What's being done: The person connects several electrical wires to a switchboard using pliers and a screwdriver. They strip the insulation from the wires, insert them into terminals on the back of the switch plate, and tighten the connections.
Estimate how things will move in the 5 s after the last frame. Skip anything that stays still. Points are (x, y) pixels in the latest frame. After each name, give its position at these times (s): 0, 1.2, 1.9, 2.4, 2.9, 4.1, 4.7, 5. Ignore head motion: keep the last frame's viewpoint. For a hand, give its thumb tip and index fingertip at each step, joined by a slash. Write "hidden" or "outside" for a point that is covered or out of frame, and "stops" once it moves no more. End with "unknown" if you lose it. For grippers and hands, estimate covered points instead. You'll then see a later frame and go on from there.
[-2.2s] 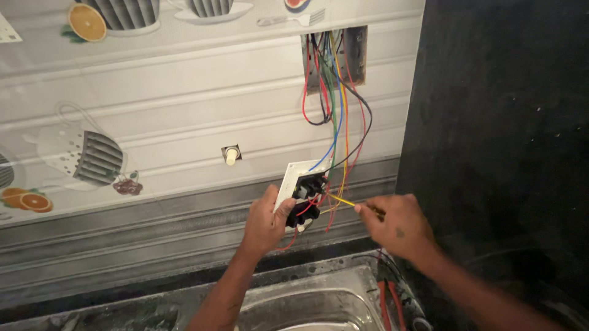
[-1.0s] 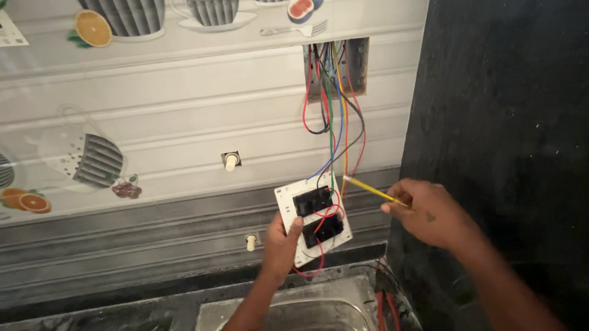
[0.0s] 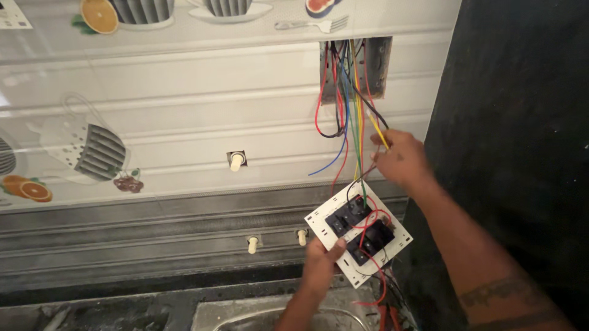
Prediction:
white switch plate with black modules: (359, 234) (362, 232) (339, 223) (348, 198) (347, 208) stops
yellow screwdriver: (385, 143) (370, 118) (382, 161) (337, 198) (373, 210) (385, 302) (371, 311) (371, 311)
red-handled pliers: (387, 312) (387, 312) (387, 312) (387, 312) (387, 312) hidden (389, 305) (390, 292)
blue wire: (345, 140) (345, 140) (362, 134) (342, 149) (341, 130) (337, 137) (333, 140) (340, 140)
left hand: (343, 240)/(345, 235) (350, 238)/(354, 236) (324, 231)/(327, 231) (317, 211)/(293, 189) (341, 189)/(343, 183) (339, 186)/(341, 181) (334, 180)/(337, 177) (337, 181)/(346, 175)
right hand: (372, 152)/(374, 136) (353, 124)/(356, 119) (363, 162)/(356, 168) (337, 203)/(335, 196) (352, 215)/(347, 219) (372, 301)/(381, 298) (382, 309)/(389, 314) (385, 301)/(380, 290)

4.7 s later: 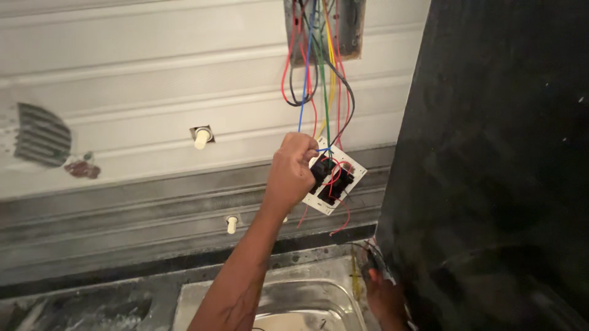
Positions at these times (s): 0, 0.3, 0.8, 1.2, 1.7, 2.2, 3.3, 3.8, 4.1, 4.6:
red-handled pliers: (373, 271) (373, 262) (348, 194) (343, 185) (346, 183) (351, 184) (361, 240) (375, 280) (373, 271) (378, 274)
left hand: (310, 151)/(313, 148) (313, 152)/(322, 145) (317, 154)/(318, 150) (340, 159)/(327, 152) (331, 159)/(329, 151) (341, 186)/(316, 165) (319, 153)/(325, 155) (328, 157)/(326, 160) (320, 155)/(325, 153) (330, 161)/(331, 153)
right hand: (366, 275)/(373, 280) (368, 269)/(363, 259) (338, 221)/(331, 213) (331, 202)/(329, 190) (338, 200)/(339, 193) (340, 197)/(339, 205) (354, 251)/(349, 252) (369, 298)/(374, 282) (357, 288)/(365, 271) (340, 268)/(350, 272)

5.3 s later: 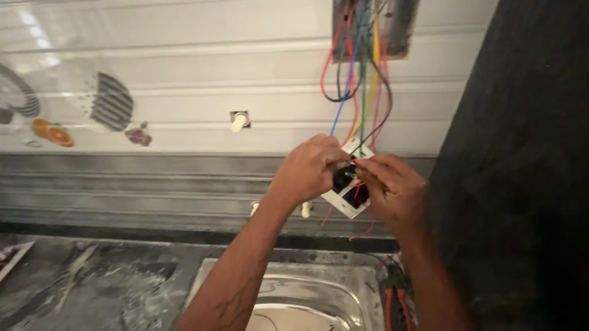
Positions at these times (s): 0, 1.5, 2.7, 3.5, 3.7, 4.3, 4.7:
yellow screwdriver: hidden (364, 220) (379, 223) (384, 224) (401, 228) (392, 229) (398, 230)
blue wire: (341, 106) (349, 117) stops
short red jumper wire: (369, 230) (350, 209) (349, 218) (343, 220) (344, 221) (350, 223) (354, 225)
left hand: (339, 166)/(346, 164) (350, 231)/(357, 221) (338, 219)/(346, 223) (321, 219)/(331, 220) (321, 221)/(331, 222) (338, 222)/(349, 223) (347, 222)/(344, 216)
right hand: (358, 169)/(361, 155) (347, 219)/(346, 215) (366, 209)/(361, 213) (368, 225)/(370, 224) (382, 222)/(385, 217) (371, 226)/(372, 222) (377, 226)/(377, 224)

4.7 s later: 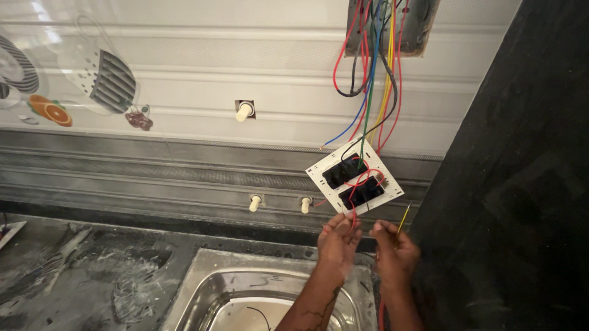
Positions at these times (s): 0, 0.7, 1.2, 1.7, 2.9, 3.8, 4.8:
yellow screwdriver: (399, 232) (394, 229) (402, 236) (393, 243) (365, 288) (360, 298) (360, 298)
red-handled pliers: (381, 313) (381, 313) (381, 313) (381, 313) (381, 313) (381, 313) (390, 289)
short red jumper wire: (353, 223) (369, 219) (367, 236) (367, 233) (360, 224) (352, 224) (355, 233)
left hand: (346, 221)/(344, 214) (367, 234)/(365, 229) (365, 241)/(366, 237) (360, 239)/(362, 237) (340, 212)/(342, 205) (331, 214)/(331, 209) (333, 236)/(336, 236)
right hand: (377, 227)/(377, 224) (376, 225)/(375, 224) (384, 230)/(382, 229) (376, 240)/(372, 237) (363, 299)/(362, 295) (344, 307)/(351, 292) (379, 314)/(395, 320)

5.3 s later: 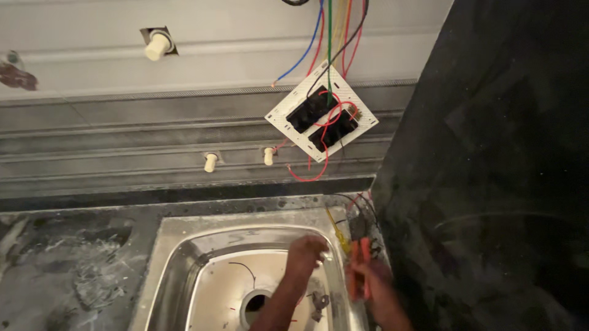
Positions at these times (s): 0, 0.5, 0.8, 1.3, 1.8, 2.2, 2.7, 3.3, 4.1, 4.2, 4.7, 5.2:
red-handled pliers: (360, 250) (338, 259) (332, 267) (325, 290) (324, 297) (324, 294) (313, 282) (315, 262) (323, 246) (323, 246) (330, 242) (329, 240)
short black wire piece: (246, 268) (246, 268) (246, 268) (246, 268) (227, 254) hidden hidden hidden (279, 231) (280, 231) (295, 234) (300, 236)
left hand: (321, 243)/(325, 243) (309, 251)/(311, 249) (300, 276)/(303, 273) (276, 276)/(271, 279) (242, 263)/(238, 270) (267, 255)/(260, 259) (303, 270)/(287, 244) (294, 243)/(299, 235) (298, 222)/(298, 221) (298, 223)/(300, 221) (307, 218)/(310, 221) (315, 228)/(305, 234)
right hand: (357, 262)/(352, 264) (338, 280)/(331, 266) (335, 280)/(326, 283) (330, 306)/(324, 305) (324, 298)/(322, 293) (322, 296)/(322, 288) (311, 285)/(316, 270) (320, 278)/(315, 263) (325, 265)/(323, 248) (326, 265)/(324, 248) (331, 254)/(334, 240) (332, 249)/(332, 244)

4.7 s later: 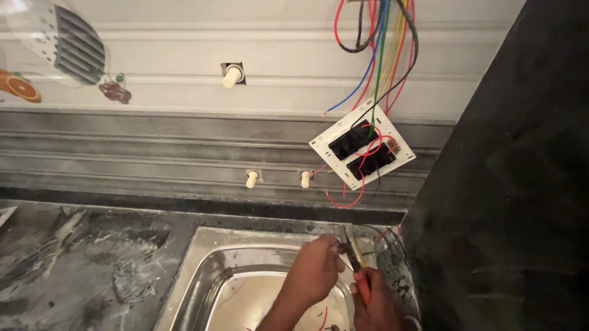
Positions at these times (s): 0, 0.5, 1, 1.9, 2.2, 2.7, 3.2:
white switch plate with black modules: (363, 146) (363, 146) (363, 146) (359, 148) (356, 157) (337, 170) (332, 168)
red-handled pliers: (358, 273) (357, 271) (364, 271) (394, 269) (396, 265) (391, 261) (391, 261)
short black wire piece: (341, 246) (335, 253) (315, 221) hidden hidden (344, 238) (345, 238)
left hand: (337, 244)/(339, 249) (343, 257)/(332, 262) (325, 213)/(324, 221) (346, 186)/(347, 186) (349, 191)/(350, 189) (324, 203)/(327, 203) (316, 200)/(313, 188)
right hand: (356, 288)/(360, 274) (357, 283)/(357, 278) (355, 276)/(351, 272) (377, 285)/(402, 269) (378, 290)/(406, 264) (372, 287)/(402, 260) (355, 270)/(363, 243)

